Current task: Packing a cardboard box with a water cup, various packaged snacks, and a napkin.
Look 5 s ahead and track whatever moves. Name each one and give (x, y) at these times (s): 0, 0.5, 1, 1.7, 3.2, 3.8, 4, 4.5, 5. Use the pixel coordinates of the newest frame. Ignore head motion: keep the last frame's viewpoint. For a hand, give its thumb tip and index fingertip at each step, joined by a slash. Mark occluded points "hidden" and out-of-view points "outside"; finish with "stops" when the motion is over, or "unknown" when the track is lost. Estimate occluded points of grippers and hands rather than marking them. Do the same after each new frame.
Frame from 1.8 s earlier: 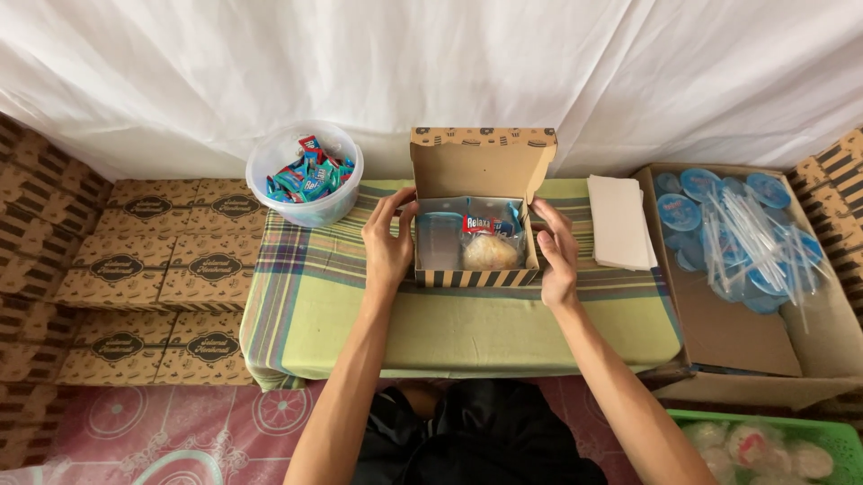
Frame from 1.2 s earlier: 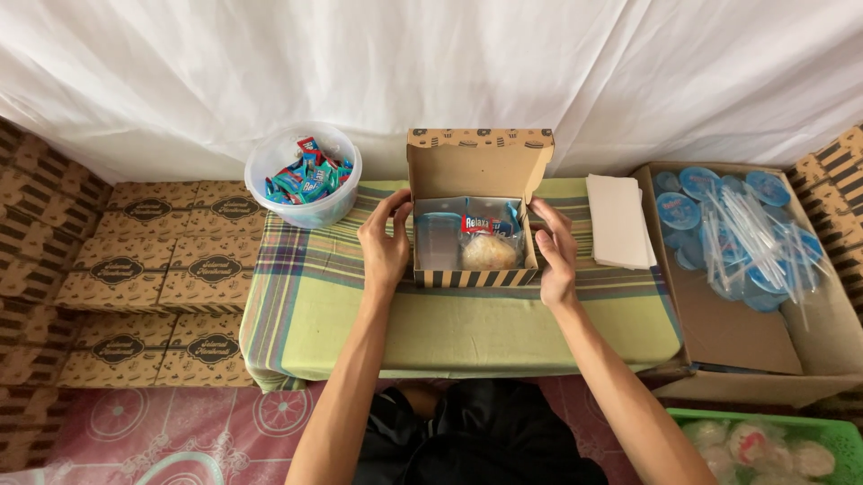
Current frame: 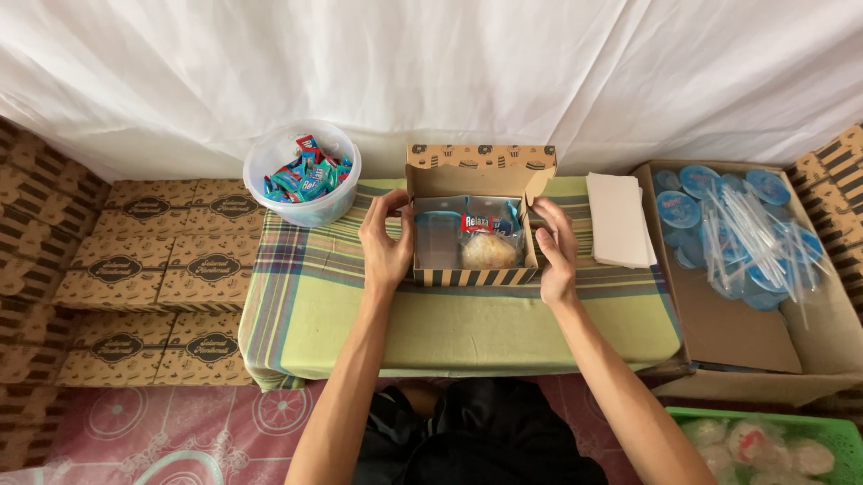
left hand: (407, 206)/(410, 191) (407, 208)/(410, 193) (405, 209)/(411, 192) (396, 211)/(411, 196) (516, 218)/(508, 190) (449, 193)/(434, 200) (442, 196)/(419, 186) (431, 220)/(419, 224) (499, 285)/(401, 262)
right hand: (541, 230)/(542, 198) (541, 231)/(541, 201) (541, 230)/(540, 202) (552, 222)/(529, 195) (536, 227)/(520, 192) (522, 236)/(513, 189) (509, 256)/(510, 194) (521, 240)/(515, 190) (552, 234)/(547, 188)

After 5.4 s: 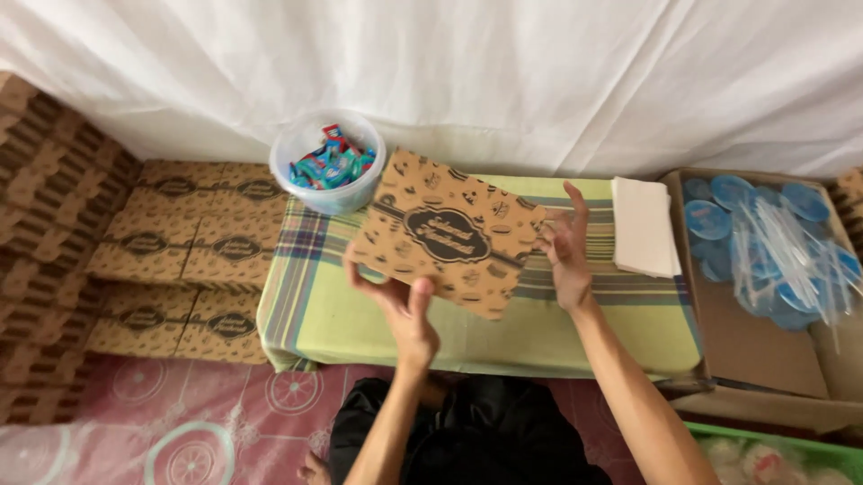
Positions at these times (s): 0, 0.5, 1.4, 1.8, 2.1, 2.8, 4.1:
patterned cardboard box filled with snacks: (448, 234) (133, 280) (116, 323) (106, 322) (110, 324) (99, 323) (121, 321)
left hand: (424, 280)/(340, 254) (118, 318)/(65, 326) (80, 353)/(55, 354) (66, 353)/(51, 354) (71, 353)/(57, 360) (168, 359)/(157, 365) (398, 242)/(387, 247)
right hand: (573, 245)/(570, 189) (533, 239)/(520, 202) (508, 255)/(497, 240) (504, 261)/(493, 243) (501, 263)/(491, 243) (495, 260)/(487, 246) (529, 239)/(542, 275)

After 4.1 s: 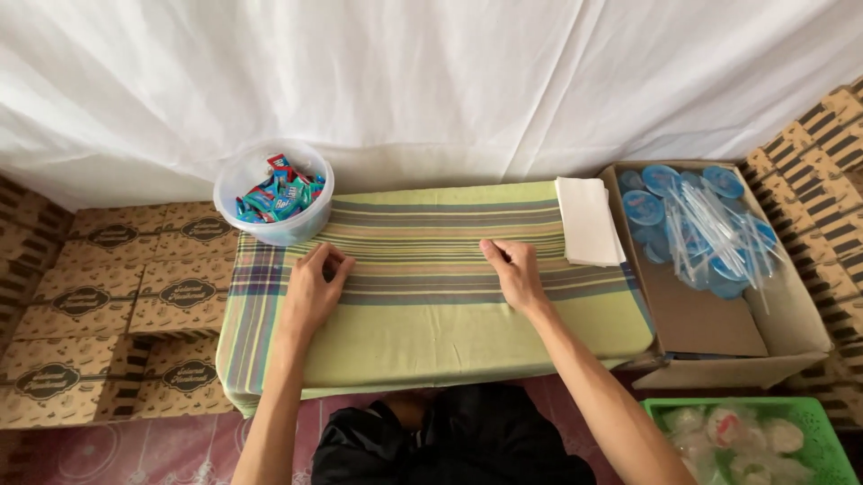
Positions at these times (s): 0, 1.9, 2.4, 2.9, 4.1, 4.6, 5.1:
patterned cardboard box without snacks: hidden outside (847, 117) (570, 177) (459, 249) (453, 240) (455, 240)
right hand: (483, 240)/(499, 273) outside (743, 196)/(832, 154) (573, 253)/(608, 211) (514, 230)/(511, 222) (502, 235)/(504, 208) (502, 236)/(504, 212)

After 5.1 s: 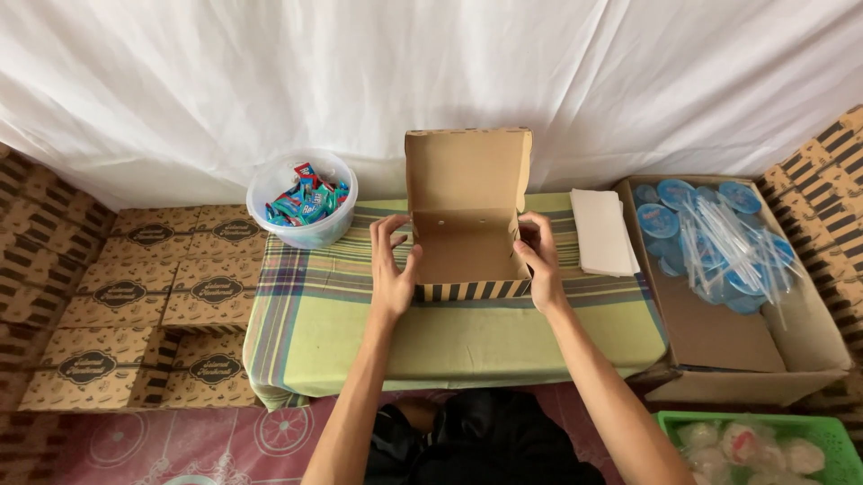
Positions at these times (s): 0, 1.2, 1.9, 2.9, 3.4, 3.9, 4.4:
white paper napkin: (604, 232) (604, 232) (599, 221) (608, 223) (603, 214) (548, 190) (430, 221)
left hand: (418, 242)/(411, 213) (414, 237)/(402, 213) (409, 237)/(403, 214) (409, 235)/(403, 216) (409, 236)/(408, 219) (430, 260)/(428, 242) (455, 283)/(443, 243)
right hand: (512, 240)/(515, 217) (567, 235)/(580, 220) (598, 250)/(614, 229) (606, 248)/(642, 233) (622, 230)/(644, 229) (573, 211)/(587, 207) (473, 220)/(484, 194)

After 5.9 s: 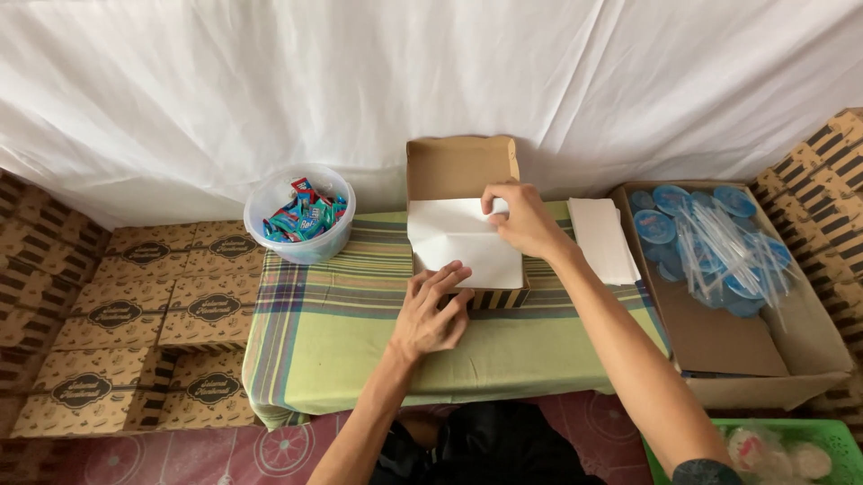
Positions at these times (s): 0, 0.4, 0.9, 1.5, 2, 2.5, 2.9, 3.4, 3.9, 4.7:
left hand: (460, 302)/(474, 290) (417, 263)/(419, 251) (409, 265)/(415, 250) (399, 265)/(406, 248) (402, 261)/(411, 251) (404, 260)/(413, 254) (403, 259)/(412, 252) (406, 259)/(415, 255) (416, 258)/(420, 255) (413, 262)/(419, 255)
right hand: (494, 224)/(491, 220) (492, 234)/(485, 235) (469, 238)/(458, 230) (430, 263)/(430, 247) (430, 263)/(428, 248) (428, 269)/(427, 260) (424, 275)/(435, 277) (449, 260)/(448, 237) (693, 242)/(734, 234) (692, 226)/(731, 213)

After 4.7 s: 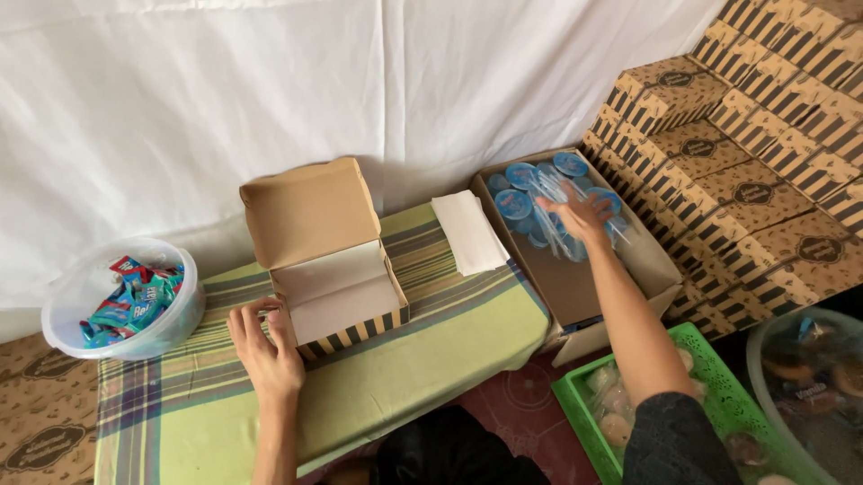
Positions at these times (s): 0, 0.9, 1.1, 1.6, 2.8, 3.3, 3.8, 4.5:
bunch of wrapped clear straws: (573, 209) (552, 219) (553, 221) (566, 274) (563, 287) stops
clear water cup with blue lid: (590, 236) (590, 236) (590, 236) (590, 236) (585, 225) (448, 257) (356, 285) (311, 294)
left hand: (274, 316)/(280, 305) (274, 315)/(280, 304) (274, 315)/(280, 304) (272, 312)/(279, 301) (273, 311)/(280, 298) (270, 314)/(280, 304) (331, 338)/(274, 302) (336, 342)/(288, 307)
right hand: (538, 199)/(566, 179) (556, 242)/(525, 207) (556, 237)/(530, 203) (596, 288)/(564, 256) (600, 219)/(619, 210) (443, 235)/(445, 202) (347, 288)/(346, 217) (294, 327)/(303, 239)

